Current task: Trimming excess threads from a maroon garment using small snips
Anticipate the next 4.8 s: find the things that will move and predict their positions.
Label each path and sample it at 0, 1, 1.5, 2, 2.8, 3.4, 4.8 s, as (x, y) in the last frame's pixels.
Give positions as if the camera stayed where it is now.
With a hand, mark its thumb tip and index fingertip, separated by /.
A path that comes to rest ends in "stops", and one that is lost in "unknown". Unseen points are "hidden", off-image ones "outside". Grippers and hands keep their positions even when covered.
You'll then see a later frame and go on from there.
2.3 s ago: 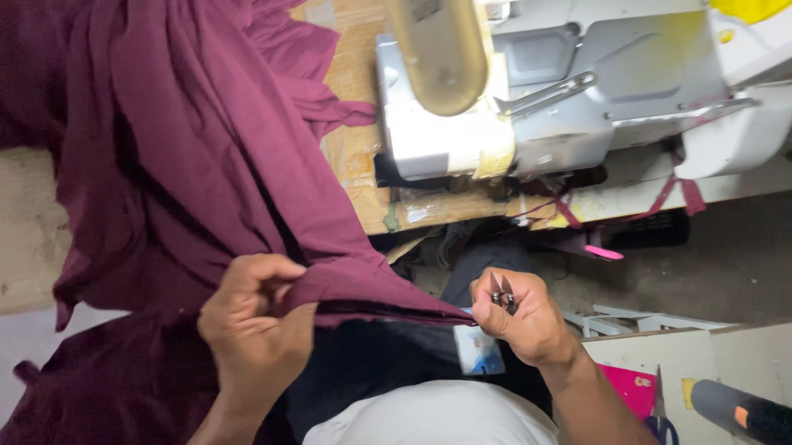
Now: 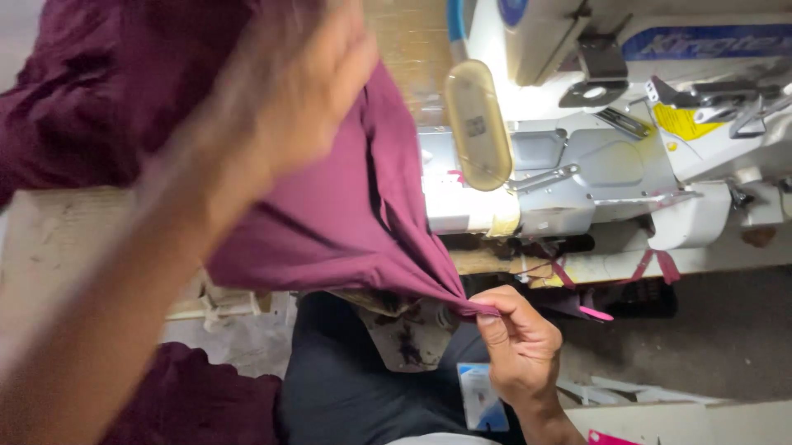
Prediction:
maroon garment: (328, 185) (309, 177) (197, 256) (316, 223) (276, 203) (276, 202) (258, 206)
left hand: (336, 69)/(353, 57) (289, 224)/(212, 210) unknown
right hand: (484, 310)/(470, 308) (596, 310)/(580, 298) (512, 313)/(507, 331) (458, 337)/(459, 338) (452, 281)/(441, 270) (441, 287)/(439, 283) (376, 293)/(392, 261)

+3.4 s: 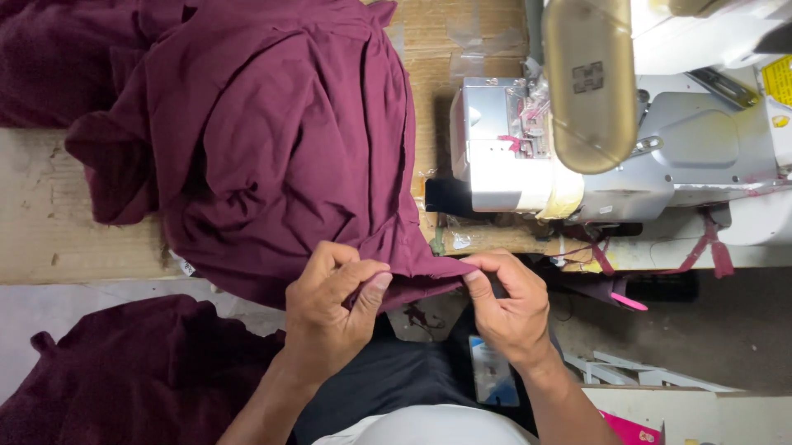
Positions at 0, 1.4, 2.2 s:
maroon garment: (285, 155) (263, 158) (259, 148)
left hand: (385, 274)/(383, 266) (358, 241)/(359, 242) (354, 223)/(361, 224)
right hand: (470, 271)/(465, 265) (396, 273)/(418, 237) (440, 245)/(434, 244)

